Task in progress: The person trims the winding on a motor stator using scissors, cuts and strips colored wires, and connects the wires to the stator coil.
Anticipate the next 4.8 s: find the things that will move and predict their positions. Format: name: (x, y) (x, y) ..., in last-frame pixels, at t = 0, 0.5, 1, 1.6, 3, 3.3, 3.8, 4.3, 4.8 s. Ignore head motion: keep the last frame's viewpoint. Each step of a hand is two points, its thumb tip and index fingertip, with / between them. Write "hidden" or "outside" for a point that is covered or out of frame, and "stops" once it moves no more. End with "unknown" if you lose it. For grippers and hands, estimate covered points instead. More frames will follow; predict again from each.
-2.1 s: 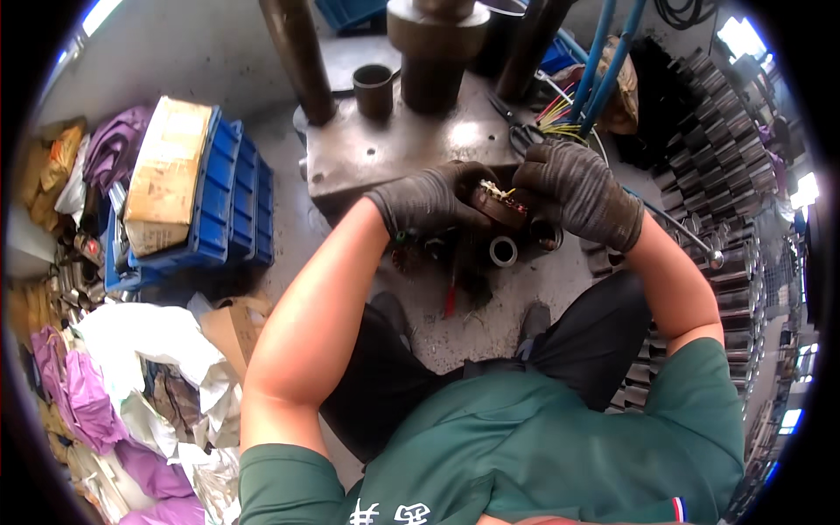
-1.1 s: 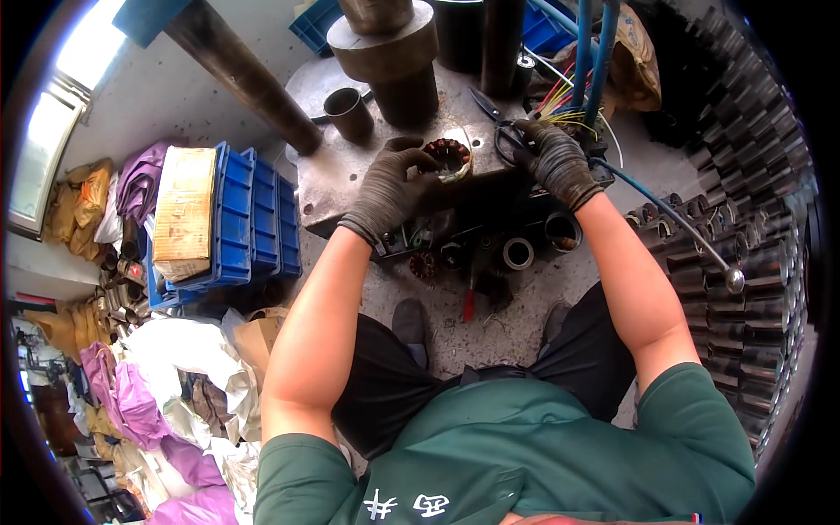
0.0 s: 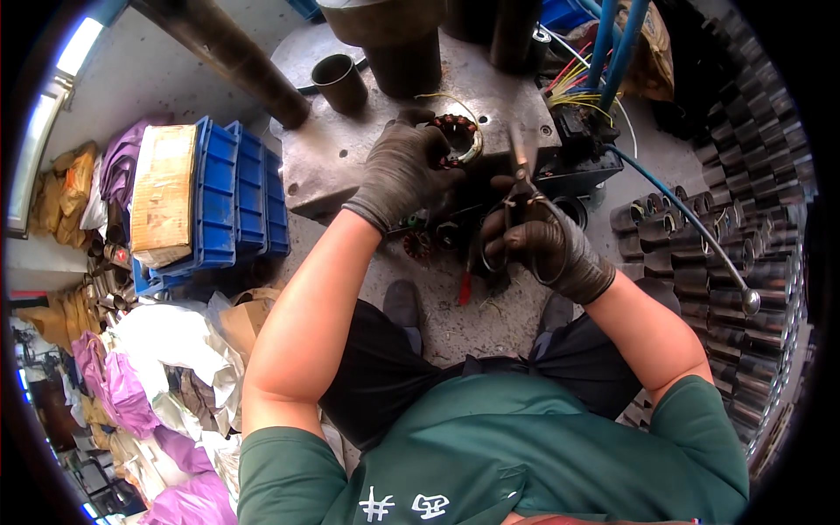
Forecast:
large black-handled scissors: (522, 188) (499, 222) (495, 220) (510, 125) (537, 192) (517, 208) (502, 219) (503, 216) (497, 214)
left hand: (449, 176)/(439, 143) (454, 177)/(445, 146) (456, 178)/(447, 144) (465, 167)/(459, 145) (448, 168)/(449, 143) (450, 158)/(454, 144) (459, 147)/(450, 140) (463, 156)/(458, 145) (465, 161)/(463, 151)
right hand: (515, 218)/(494, 184) (504, 223)/(472, 232) (496, 223)/(468, 230) (492, 157)/(501, 126) (511, 212)/(514, 186) (510, 219)/(491, 215) (505, 228)/(479, 233) (503, 216)/(472, 227) (484, 223)/(465, 240)

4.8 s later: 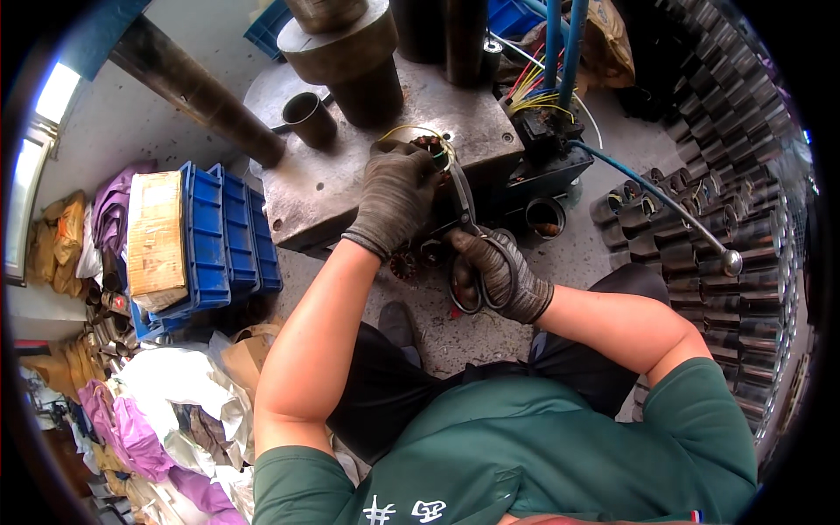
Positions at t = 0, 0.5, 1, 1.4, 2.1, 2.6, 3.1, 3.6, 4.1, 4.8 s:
large black-handled scissors: (469, 224) (472, 226) (471, 221) (475, 210) (469, 210) (469, 214) (488, 179) (492, 244) (500, 172) (471, 114)
left hand: (433, 179)/(431, 170) (430, 177)/(424, 168) (430, 176)/(426, 164) (422, 165)/(419, 152) (422, 161)/(416, 153) (422, 161)/(417, 153) (426, 171)/(424, 155) (420, 154)/(415, 147) (424, 167)/(418, 150) (422, 163)/(419, 152)
right hand: (456, 234)/(442, 253) (461, 244)/(453, 233) (465, 239)/(448, 238) (481, 226)/(479, 214) (470, 217)/(454, 225) (460, 235)/(449, 228) (468, 193)/(471, 178) (479, 283)/(475, 258) (485, 194)/(492, 145) (468, 133)/(459, 109)

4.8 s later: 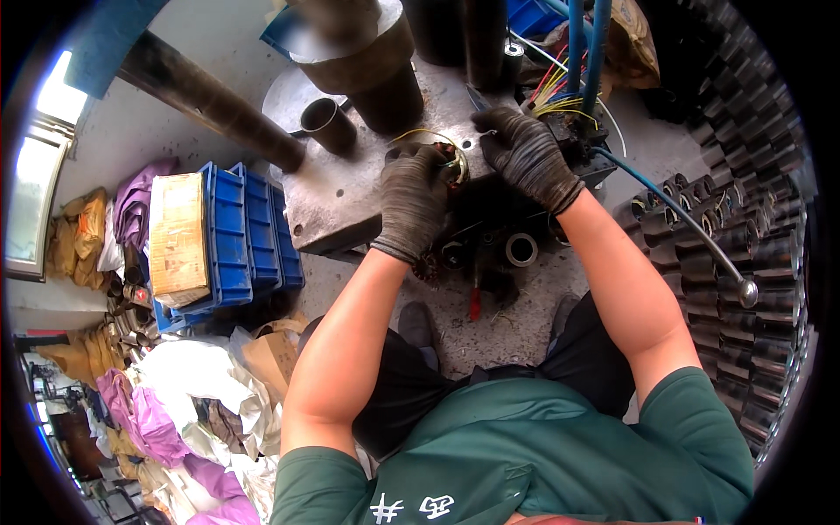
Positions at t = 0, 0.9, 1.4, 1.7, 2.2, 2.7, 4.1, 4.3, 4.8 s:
motor stator with copper windings and lead wires: (444, 163) (441, 166) (441, 163) (441, 164) (436, 164) (434, 165) (438, 164) (424, 147) (424, 145)
large black-handled scissors: (492, 121) (494, 126) (498, 124) (515, 138) (508, 206) (500, 211) (500, 197) (501, 156) (502, 136)
left hand: (443, 170)/(439, 160) (431, 165)/(433, 152) (446, 171)/(441, 157) (443, 164)/(437, 159) (436, 165)/(441, 152) (440, 169)/(438, 160) (440, 165)/(437, 157) (427, 156)/(430, 145) (435, 162)/(431, 150)
right hand: (489, 140)/(480, 115) (460, 165)/(451, 139) (515, 155)/(515, 130) (528, 160)/(525, 123) (510, 235)/(487, 209) (510, 248)/(478, 231) (477, 213)/(480, 196) (494, 183)/(507, 147) (513, 150)/(506, 123)

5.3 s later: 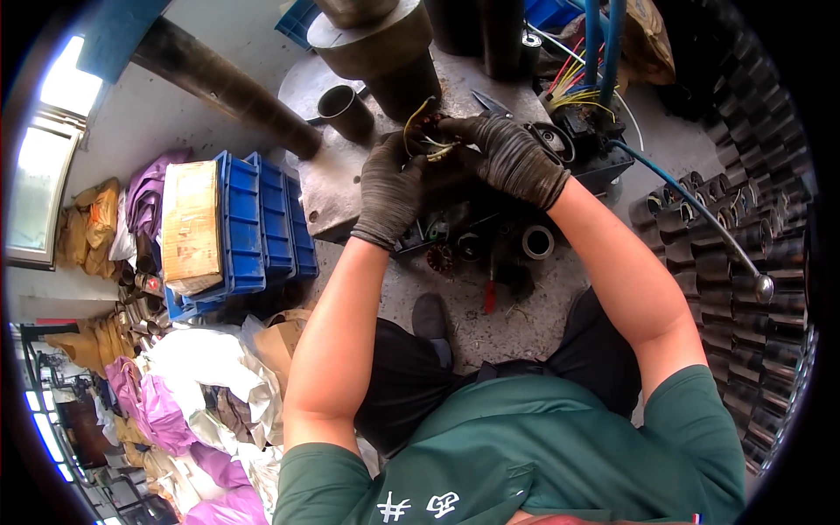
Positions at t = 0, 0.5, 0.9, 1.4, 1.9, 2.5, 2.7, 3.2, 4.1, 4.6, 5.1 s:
motor stator with copper windings and lead wires: (428, 138) (437, 147) (439, 148) (448, 151) stops
left hand: (414, 160)/(412, 141) (396, 146)/(385, 131) (431, 174)/(428, 153) (440, 181)/(434, 148) (429, 157)/(430, 130) (428, 144)/(423, 136) (433, 145)/(429, 141) (438, 148)/(441, 142) (456, 176)/(455, 157) (453, 175)/(453, 157) (448, 165)/(447, 144)
right hand: (463, 149)/(444, 126) (450, 159)/(444, 145) (458, 155)/(454, 143) (483, 142)/(477, 135) (491, 202)/(475, 179) (468, 181)/(463, 162) (466, 183)/(464, 162) (461, 175)/(457, 157) (471, 149)/(465, 136) (539, 102)/(540, 76) (525, 258)/(520, 241)

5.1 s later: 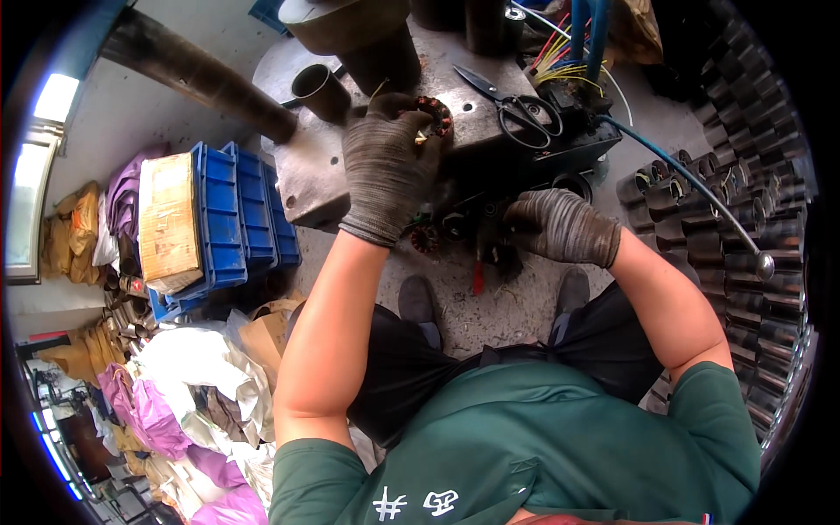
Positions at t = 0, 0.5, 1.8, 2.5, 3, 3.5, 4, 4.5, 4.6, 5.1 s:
motor stator with copper windings and lead wires: (429, 122) (426, 121) (404, 127) stops
large black-handled scissors: (501, 101) (501, 101) (510, 112) (469, 160) (473, 182) (498, 168) (472, 161) (474, 160) (473, 167) (476, 158)
left hand: (429, 141)/(428, 119) (450, 144)/(453, 134) (431, 138)/(433, 126) (425, 131)/(423, 124) (436, 139)/(435, 133) (429, 142)/(430, 125) stops
right hand: (514, 237)/(507, 219) (474, 139)/(471, 106) (526, 145)/(518, 106) (470, 189)/(471, 146) (462, 190)/(466, 162) (477, 183)/(484, 148) (475, 187)/(472, 148) (476, 184)/(469, 144) (474, 186)/(466, 148) (478, 182)/(471, 143)

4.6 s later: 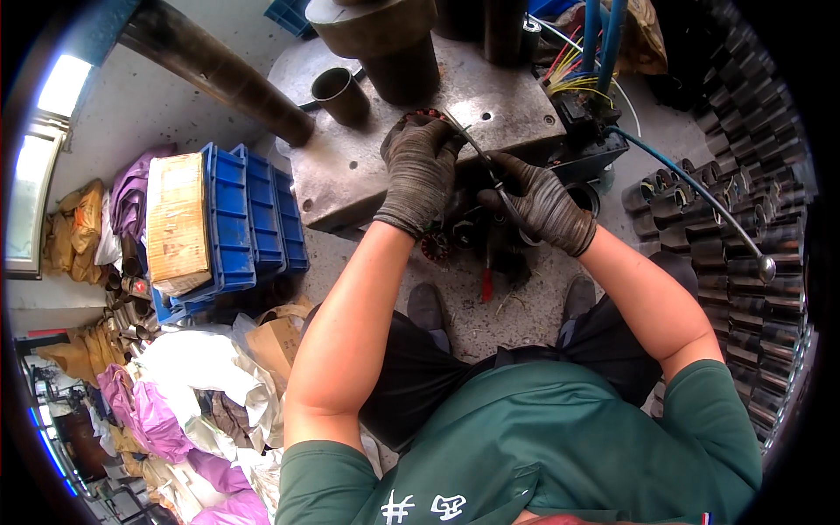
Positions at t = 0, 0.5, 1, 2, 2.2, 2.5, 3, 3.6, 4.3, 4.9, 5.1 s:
right hand: (494, 193)/(486, 156) (498, 189)/(491, 151) (498, 188)/(488, 155) (494, 181)/(480, 188) (502, 174)/(484, 193) (507, 169)/(478, 185) (477, 202)/(475, 170) (499, 189)/(492, 147) (493, 195)/(482, 166) (492, 196)/(480, 175) (488, 201)/(484, 170)

